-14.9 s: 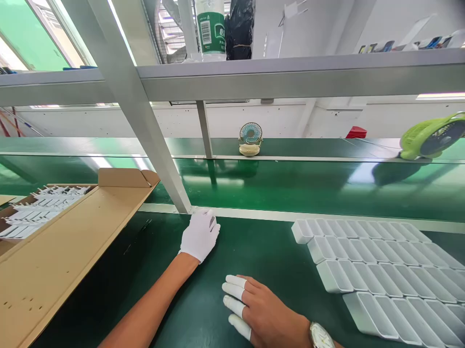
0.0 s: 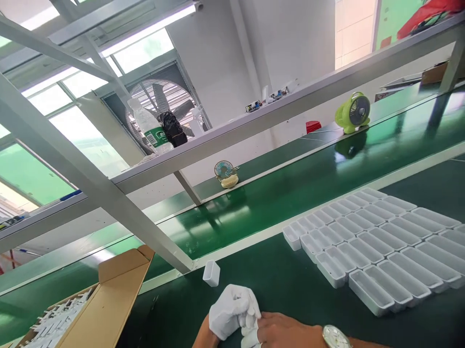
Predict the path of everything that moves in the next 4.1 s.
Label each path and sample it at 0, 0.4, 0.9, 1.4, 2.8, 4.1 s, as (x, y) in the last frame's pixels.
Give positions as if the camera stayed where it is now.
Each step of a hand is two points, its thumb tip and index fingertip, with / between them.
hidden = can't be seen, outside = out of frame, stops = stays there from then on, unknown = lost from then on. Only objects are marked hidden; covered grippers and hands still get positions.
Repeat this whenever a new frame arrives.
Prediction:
left hand: (248, 297)/(256, 316) (261, 289)/(266, 309) (267, 292)/(272, 311) (266, 292)/(265, 314) (280, 245)/(261, 236) (304, 288)/(308, 274)

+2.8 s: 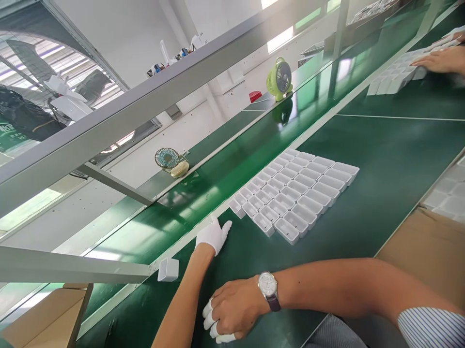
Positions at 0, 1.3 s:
left hand: (229, 221)/(214, 218) (247, 251)/(251, 237)

